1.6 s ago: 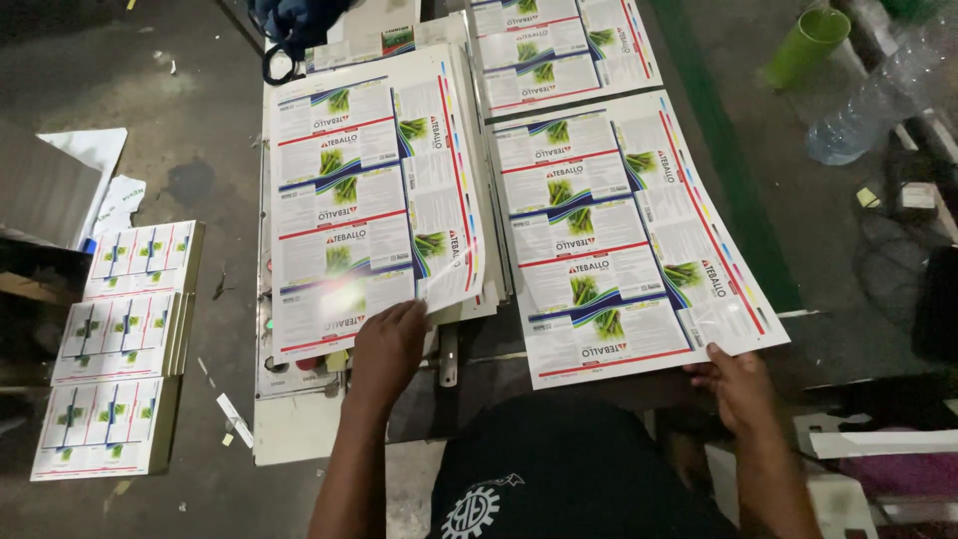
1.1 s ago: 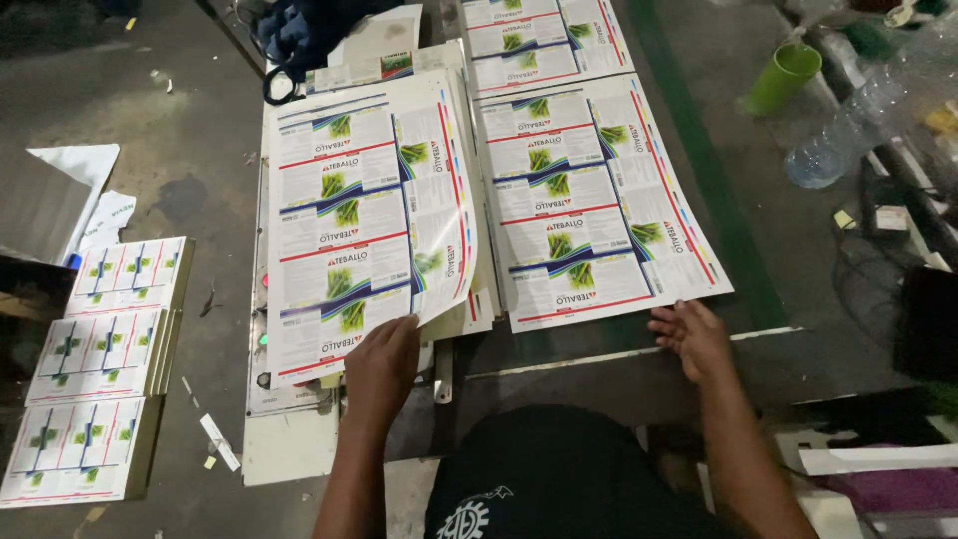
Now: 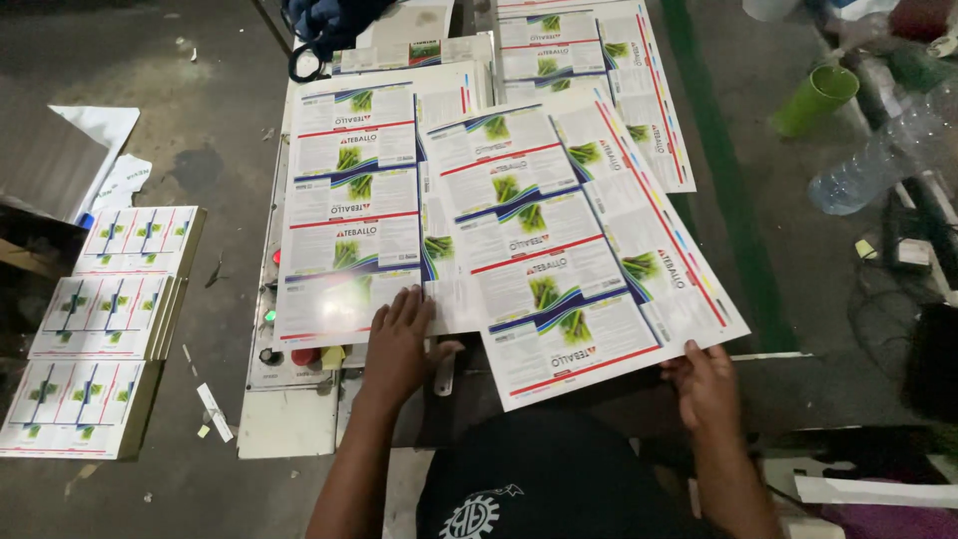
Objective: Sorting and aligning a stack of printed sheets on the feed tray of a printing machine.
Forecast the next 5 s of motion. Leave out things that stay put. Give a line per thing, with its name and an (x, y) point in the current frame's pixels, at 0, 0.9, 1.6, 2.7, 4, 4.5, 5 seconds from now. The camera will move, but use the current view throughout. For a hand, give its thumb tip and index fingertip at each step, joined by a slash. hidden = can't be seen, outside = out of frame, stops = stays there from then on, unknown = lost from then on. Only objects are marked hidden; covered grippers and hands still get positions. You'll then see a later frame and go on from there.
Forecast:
printed label sheet: (576, 240) (622, 238) (553, 29) (553, 29) (553, 29) hidden hidden
printed label sheet: (374, 210) (395, 217) (425, 239) (634, 254) outside stops
printed label sheet: hidden hidden (346, 155) (387, 219) (443, 240) (600, 223) (700, 246)
left hand: (453, 337)/(430, 300) (432, 319)/(432, 306) (500, 349)/(499, 334) (437, 347)/(429, 315) (542, 358)/(536, 345) unknown
right hand: (688, 342)/(684, 333) (705, 362)/(701, 353) (615, 344)/(608, 330) (734, 366)/(735, 354) (559, 361)/(548, 346) (657, 347)/(648, 345) (722, 380)/(717, 371)

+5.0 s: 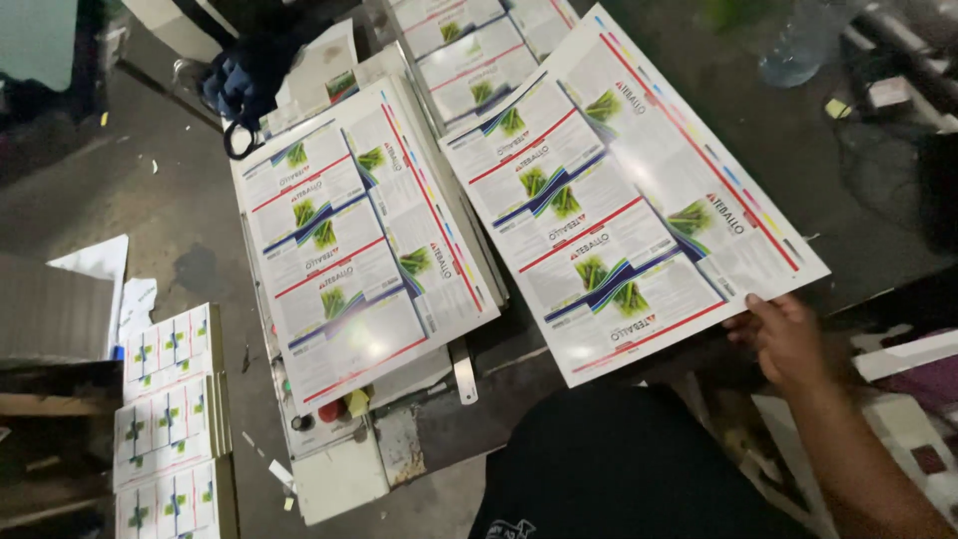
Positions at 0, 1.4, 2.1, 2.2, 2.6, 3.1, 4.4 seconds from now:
printed label sheet: (621, 195) (482, 116) stops
printed label sheet: (359, 240) (359, 240) (371, 272) (386, 266) (503, 231) (580, 194) (309, 49)
printed label sheet: hidden hidden hidden (264, 295) (264, 295) (299, 265) (332, 272)
right hand: (751, 303)/(743, 296) (667, 260)/(667, 247) (581, 316)/(569, 306) (564, 321)/(550, 312) (654, 279)/(653, 259) (723, 270)/(728, 248) (619, 283)/(609, 283)

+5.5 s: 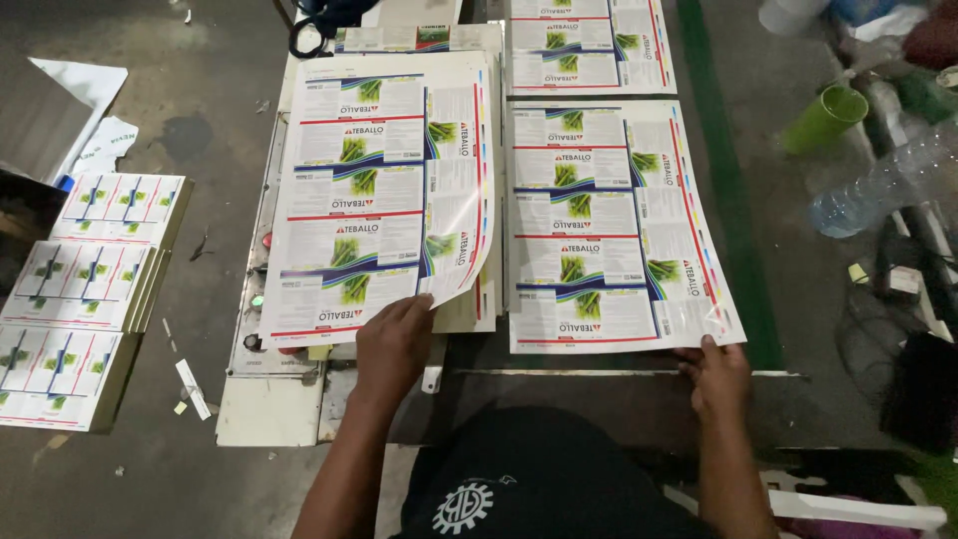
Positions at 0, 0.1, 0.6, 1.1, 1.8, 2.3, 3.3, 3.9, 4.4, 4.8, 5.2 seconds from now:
printed label sheet: (617, 225) (612, 210) (605, 40) (605, 40) (605, 40) (605, 40) (605, 40) hidden hidden hidden hidden
printed label sheet: (386, 207) (389, 209) (441, 233) (520, 235) (640, 260) (617, 225) (608, 42) stops
printed label sheet: hidden hidden (330, 206) (330, 206) (397, 205) (403, 214) (523, 257) (647, 259) (633, 250) (623, 201) (589, 50)
printed label sheet: hidden hidden hidden hidden hidden hidden (360, 204) (390, 197) (405, 214) (410, 220) (456, 248)
left hand: (428, 317)/(429, 300) (436, 317)/(436, 301) (523, 340)/(520, 320) (498, 340)/(495, 313) (434, 325)/(429, 303) (431, 313)/(433, 296) (493, 336)/(486, 311) (433, 330)/(415, 299) (439, 306)/(435, 303) (447, 315)/(444, 308) (534, 353)/(527, 345)
right hand: (706, 336)/(705, 327) (700, 318)/(700, 309) (594, 342)/(585, 327) (638, 339)/(632, 332) (737, 381)/(736, 369) (703, 335)/(701, 328) (644, 342)/(635, 334) (749, 375)/(748, 363) (712, 373)/(711, 363) (691, 327)/(683, 323) (583, 360)/(574, 344)

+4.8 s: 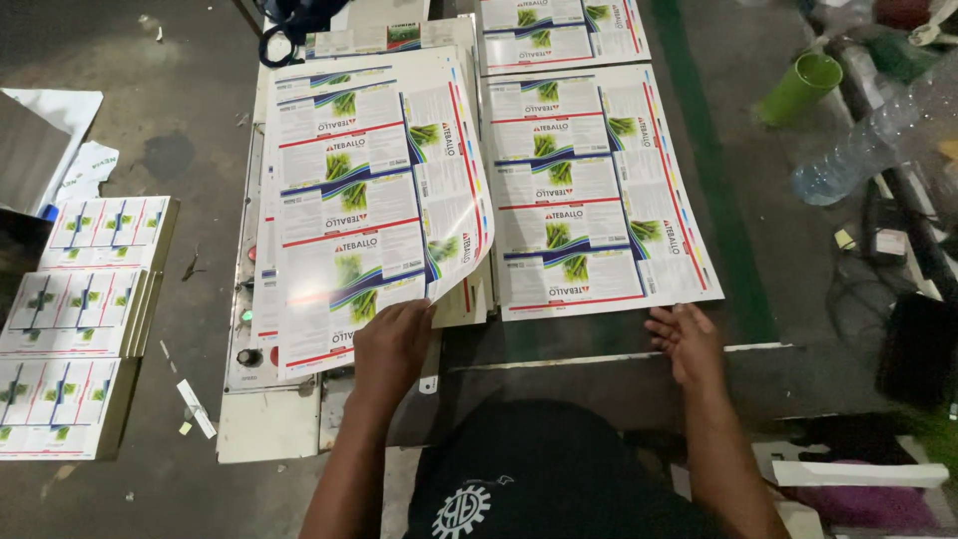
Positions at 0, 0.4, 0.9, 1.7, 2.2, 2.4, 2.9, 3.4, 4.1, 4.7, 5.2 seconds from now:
printed label sheet: (596, 187) (537, 37) (537, 37) (537, 37) (537, 37) (537, 37) (537, 37) hidden hidden hidden hidden
printed label sheet: (382, 222) (424, 248) (516, 247) (621, 252) (578, 216) (517, 58) stops
printed label sheet: hidden (328, 200) (328, 200) (360, 207) (364, 227) (349, 232) (410, 279) (575, 248) (604, 250) (530, 182) (530, 182)
printed label sheet: hidden hidden hidden hidden hidden hidden (301, 218) (301, 218) (373, 220) (362, 234) (434, 263)
left hand: (432, 313)/(429, 307) (522, 346)/(515, 337) (463, 325)/(452, 301) (392, 305)/(390, 297) (422, 316)/(420, 305) (424, 325)/(421, 313) (541, 376)/(536, 351) (425, 335)/(404, 295) (420, 303)/(416, 298) (430, 322)/(428, 313) (545, 373)/(538, 353)
right hand: (679, 307)/(672, 303) (575, 348)/(564, 332) (639, 321)/(634, 315) (722, 353)/(722, 341) (673, 306)/(669, 299) (662, 320)/(661, 308) (571, 341)/(559, 336) (693, 326)/(689, 316) (707, 358)/(704, 349) (660, 308)/(653, 303) (564, 352)/(553, 347)

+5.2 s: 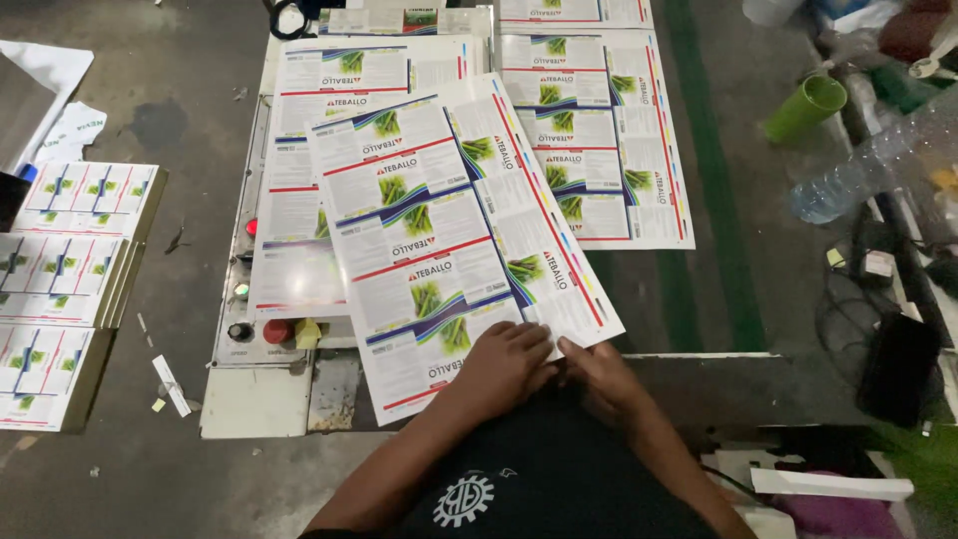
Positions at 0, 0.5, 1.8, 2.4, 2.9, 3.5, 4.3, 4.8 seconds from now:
printed label sheet: (457, 244) (575, 235) (591, 51) stops
printed label sheet: (322, 180) (322, 180) (386, 192) (461, 238) (578, 228) (645, 242) (611, 155) (611, 155)
printed label sheet: hidden hidden hidden (348, 168) (348, 168) (398, 169) (405, 206) (443, 281)
left hand: (548, 366)/(542, 346) (442, 316)/(419, 275) (426, 303)/(425, 295) (550, 367)/(545, 347) (443, 304)/(427, 271) (419, 290)/(417, 277) (452, 317)/(448, 307) (537, 380)/(532, 357)
right hand: (564, 349)/(553, 343) (672, 335)/(669, 323) (668, 315)/(663, 308) (561, 350)/(550, 344) (672, 332)/(668, 323) (709, 369)/(708, 357) (664, 312)/(666, 300) (552, 351)/(544, 340)

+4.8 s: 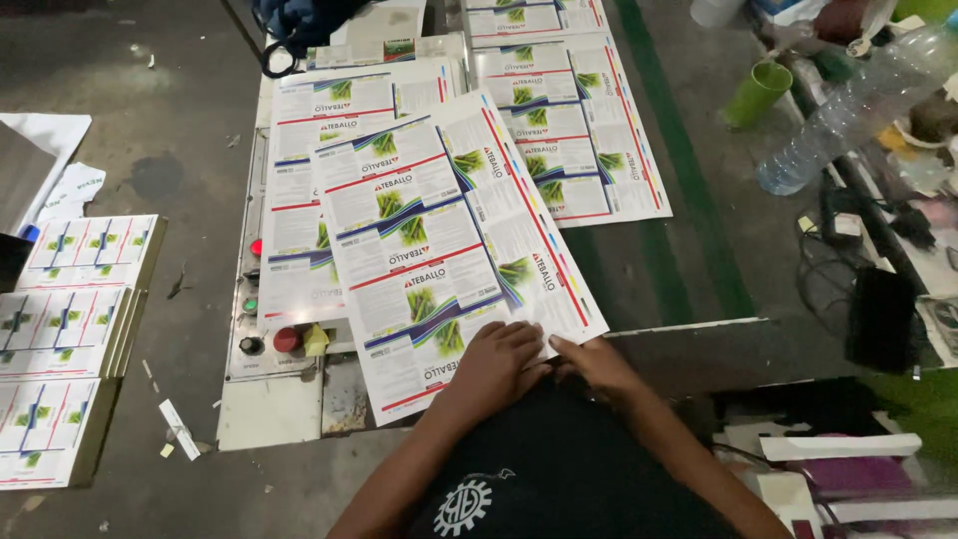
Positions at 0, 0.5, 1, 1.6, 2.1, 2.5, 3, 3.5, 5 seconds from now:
printed label sheet: (449, 252) (568, 253) (655, 231) (558, 58) stops
printed label sheet: (322, 192) (322, 192) (460, 173) (476, 162) (487, 177) (453, 222) (607, 238) (609, 240) (597, 92)
printed label sheet: hidden hidden hidden hidden (330, 193) (330, 193) (376, 201) (382, 194) (518, 244)
left hand: (544, 367)/(537, 346) (443, 316)/(434, 295) (444, 308)/(430, 286) (417, 303)/(415, 294) (517, 336)/(513, 317) (485, 355)/(482, 333) (442, 326)/(429, 292) (428, 297)/(423, 292) (468, 313)/(467, 297)
right hand: (556, 344)/(547, 336) (663, 336)/(662, 325) (697, 348)/(694, 338) (659, 303)/(653, 296) (534, 344)/(521, 322) (578, 341)/(576, 332) (685, 349)/(686, 338) (678, 350)/(674, 341) (616, 331)/(613, 324)

